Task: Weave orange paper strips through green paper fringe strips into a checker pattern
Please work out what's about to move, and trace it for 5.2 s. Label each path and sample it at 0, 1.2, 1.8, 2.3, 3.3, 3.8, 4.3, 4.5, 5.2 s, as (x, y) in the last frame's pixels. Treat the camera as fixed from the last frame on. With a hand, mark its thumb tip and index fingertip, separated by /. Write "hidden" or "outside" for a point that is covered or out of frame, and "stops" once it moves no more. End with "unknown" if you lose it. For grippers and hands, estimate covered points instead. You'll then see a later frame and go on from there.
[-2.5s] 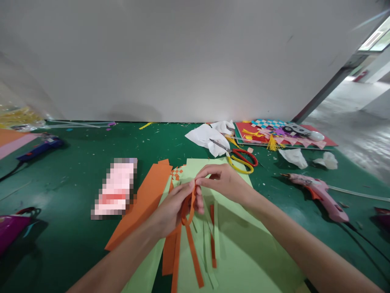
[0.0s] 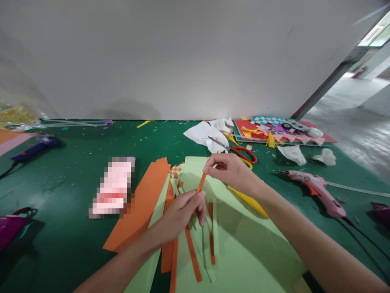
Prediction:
orange paper strip: (201, 185) (206, 180) stops
left hand: (204, 191)/(200, 213) (206, 194)/(206, 219) (206, 195)/(209, 219) (205, 195)/(214, 219) (204, 195)/(207, 227) (207, 199)/(202, 231) (205, 196)/(208, 230) stops
right hand: (207, 170)/(207, 175) (214, 161)/(214, 166) (216, 160)/(215, 164) stops

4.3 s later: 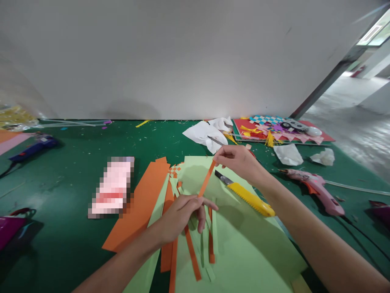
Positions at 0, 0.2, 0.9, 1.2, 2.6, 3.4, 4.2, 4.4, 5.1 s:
orange paper strip: (207, 179) (207, 179) (207, 178) (207, 179) (209, 183) (218, 223) (219, 228) stops
orange paper strip: (191, 248) (191, 248) (191, 248) (191, 248) (191, 248) (191, 248) (191, 248) (191, 248) (174, 220)
left hand: (204, 196)/(207, 229) (203, 195)/(205, 231) (205, 195)/(205, 231) (204, 196)/(206, 230) (214, 210)/(215, 224) (169, 168)/(183, 177) (161, 166)/(166, 175) (163, 167)/(170, 176) (168, 169)/(174, 178)
right hand: (216, 159)/(215, 164) (216, 158)/(215, 163) (216, 158)/(216, 163) (216, 158)/(216, 163) (216, 160)/(215, 164) (213, 193)/(214, 200) (187, 192)/(181, 188) (187, 187)/(182, 181) (183, 167)/(185, 172)

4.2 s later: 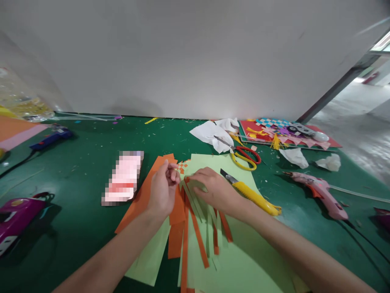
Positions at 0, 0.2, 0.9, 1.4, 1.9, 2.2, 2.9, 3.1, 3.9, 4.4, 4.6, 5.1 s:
orange paper strip: (197, 229) (197, 229) (185, 209) (200, 162) (238, 112) (236, 147) (217, 174) (219, 173) (225, 166) (229, 161) (231, 159) (238, 165)
left hand: (171, 161)/(175, 169) (173, 161)/(180, 170) (178, 164)/(183, 172) (207, 180)/(205, 175) (203, 184)/(199, 165) (195, 174)/(200, 165) (218, 192)/(217, 197) (220, 194)/(218, 198) (221, 196)/(212, 192) (222, 198)/(221, 205) (222, 197)/(218, 207) (213, 186)/(215, 192)
right hand: (194, 187)/(188, 183) (193, 182)/(188, 177) (193, 162)/(194, 167) (218, 133)/(221, 138) (284, 92)/(290, 87) (238, 126)/(237, 124) (220, 134)/(220, 135) (222, 131)/(222, 136) (232, 124)/(232, 129) (237, 120)/(236, 123) (239, 119)/(238, 120) (239, 118)/(232, 117)

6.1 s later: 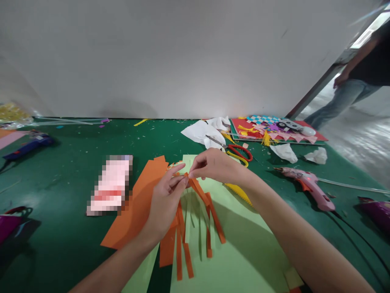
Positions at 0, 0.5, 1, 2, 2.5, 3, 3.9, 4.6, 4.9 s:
orange paper strip: (200, 193) (202, 192) (202, 193) (189, 199) (186, 196) (180, 190) (180, 191) (184, 192) (186, 193)
left hand: (187, 177)/(184, 164) (188, 178)/(184, 164) (189, 178)/(185, 163) (186, 175)/(188, 173) (185, 174)/(185, 173) (176, 171)/(179, 169) (177, 173)/(182, 170) (183, 172)/(185, 171) (182, 172)/(186, 171)
right hand: (191, 174)/(192, 179) (191, 173)/(192, 178) (187, 176)/(189, 180) (184, 174)/(189, 174) (184, 176)/(185, 173) (187, 165)/(175, 165) (187, 167)/(176, 168) (189, 167)/(178, 171) (193, 169)/(178, 171)

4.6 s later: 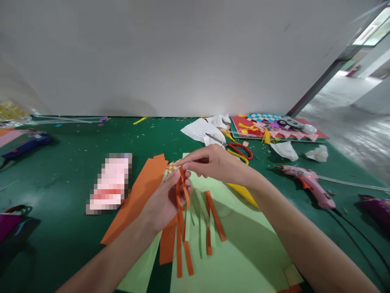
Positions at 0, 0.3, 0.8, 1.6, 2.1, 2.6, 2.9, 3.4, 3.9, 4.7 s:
orange paper strip: (183, 190) (185, 191) (187, 194) (194, 195) (191, 201) (190, 197) (190, 198) (189, 196) (189, 199) (192, 200)
left hand: (182, 170)/(185, 170) (181, 170)/(186, 169) (187, 174)/(191, 173) (197, 181)/(202, 182) (195, 180)/(205, 183) (191, 175)/(200, 187) (190, 176)/(199, 186) (188, 175)/(196, 186) (190, 177)/(197, 186) (199, 182)/(208, 191)
right hand: (188, 165)/(177, 169) (193, 167)/(177, 169) (195, 167)/(182, 171) (201, 176)/(203, 182) (198, 175)/(201, 181) (195, 174)/(197, 178) (194, 174)/(197, 179) (194, 168)/(195, 175) (194, 172)/(197, 180) (199, 174)/(203, 181)

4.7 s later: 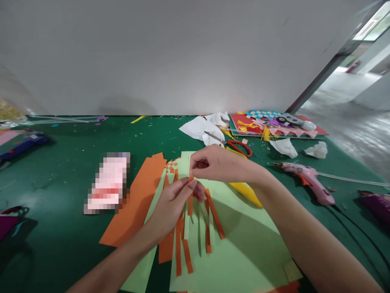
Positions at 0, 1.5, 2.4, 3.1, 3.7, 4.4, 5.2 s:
orange paper strip: (190, 199) (193, 176) (198, 171) (200, 169) stops
left hand: (197, 181)/(206, 190) (199, 183)/(200, 202) (202, 185)/(200, 205) (203, 186)/(202, 208) (203, 187)/(212, 204) (203, 189)/(211, 206) (203, 188)/(202, 217)
right hand: (196, 173)/(201, 179) (198, 163)/(201, 168) (204, 155)/(204, 160) (206, 151)/(208, 157) (209, 150)/(211, 155) stops

